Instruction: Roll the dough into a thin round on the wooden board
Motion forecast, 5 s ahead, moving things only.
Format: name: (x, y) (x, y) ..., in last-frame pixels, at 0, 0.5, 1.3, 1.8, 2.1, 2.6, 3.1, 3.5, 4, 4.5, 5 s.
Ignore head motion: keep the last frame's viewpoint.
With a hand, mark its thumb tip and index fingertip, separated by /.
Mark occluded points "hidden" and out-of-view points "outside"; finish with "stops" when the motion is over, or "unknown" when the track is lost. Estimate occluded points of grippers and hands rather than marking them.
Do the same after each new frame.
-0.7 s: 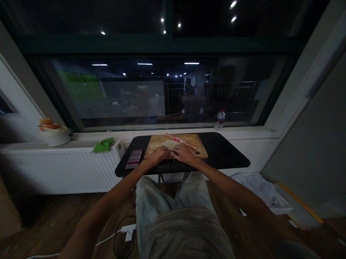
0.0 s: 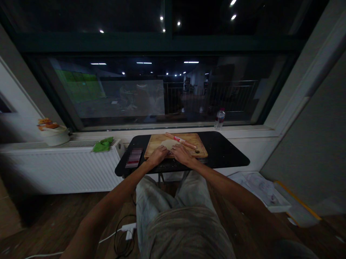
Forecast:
wooden rolling pin with red label: (180, 140) (180, 140) (179, 138) (178, 137) (174, 143) (172, 145) (168, 149) (167, 150) (167, 152) (167, 149) (169, 149)
left hand: (167, 152)/(167, 156) (164, 157)/(170, 156) (174, 155)/(174, 155) (177, 152)/(177, 153) (167, 140)/(167, 141) (163, 142)/(163, 143) (158, 146)/(158, 148) (158, 145)/(157, 147) (157, 145)/(156, 148) (156, 147)/(158, 147) (157, 150)/(158, 149)

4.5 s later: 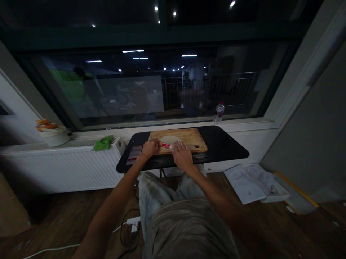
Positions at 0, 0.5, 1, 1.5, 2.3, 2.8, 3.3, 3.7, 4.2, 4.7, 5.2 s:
left hand: (157, 143)/(158, 143) (157, 146)/(158, 146) (167, 149)/(160, 146) (169, 149)/(165, 145) (166, 148)/(169, 141) (165, 148)/(167, 143) (163, 147)/(165, 143) (163, 148)/(164, 145) (163, 139)/(162, 134) (162, 144)/(164, 141) (163, 143)/(164, 139)
right hand: (173, 150)/(173, 143) (177, 139)/(178, 140) (177, 143)/(179, 141) (177, 143)/(179, 142) (176, 143)/(179, 143) (175, 143)/(178, 142) (177, 144)/(177, 139) (178, 148)/(178, 141) (177, 139)/(176, 137) stops

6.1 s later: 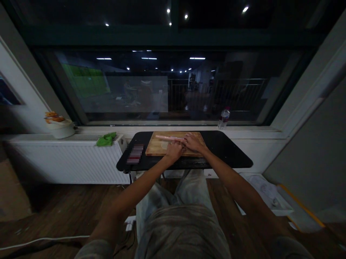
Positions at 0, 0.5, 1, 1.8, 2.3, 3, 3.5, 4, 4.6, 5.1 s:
wooden rolling pin with red label: (174, 139) (179, 135) (175, 137) (170, 134) (173, 134) (180, 134) (180, 133) (183, 134) (186, 134) (186, 134)
flat round of pale dough: (170, 145) (171, 145) (166, 145) (166, 144) (169, 145) (172, 144) (172, 144) (174, 145) (176, 143) (176, 142)
left hand: (183, 148)/(181, 146) (175, 153)/(177, 153) (157, 148)/(156, 150) (162, 149)/(161, 144) (167, 149)/(165, 143) (178, 148)/(180, 142) (181, 146)/(178, 141) (179, 145)/(170, 141) (184, 147)/(182, 140) (181, 149)/(182, 142)
right hand: (181, 140)/(182, 140) (186, 138)/(186, 136) (183, 139)/(184, 138) (173, 137)/(172, 138) (174, 136)/(174, 137) (179, 138)/(181, 141) (181, 136)/(182, 139) unknown

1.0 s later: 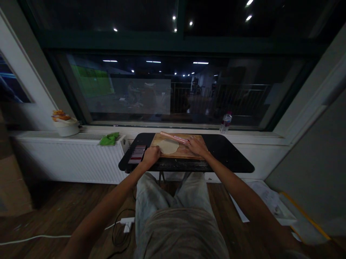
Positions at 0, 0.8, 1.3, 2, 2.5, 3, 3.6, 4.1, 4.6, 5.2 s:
wooden rolling pin with red label: (177, 139) (172, 136) (175, 136) (182, 136) (182, 136) (185, 136) (188, 137) stops
flat round of pale dough: (168, 147) (168, 146) (170, 146) (174, 146) (174, 146) (176, 147) (178, 145) stops
left hand: (159, 149)/(158, 151) (164, 151)/(163, 146) (169, 151)/(167, 145) (179, 150)/(182, 144) (183, 148)/(179, 144) (180, 147)/(172, 143) (185, 149)/(184, 143) (182, 152)/(184, 144) stops
right hand: (185, 141)/(185, 140) (175, 139)/(174, 140) (176, 138)/(176, 140) (181, 140)/(183, 144) (183, 138)/(184, 142) unknown

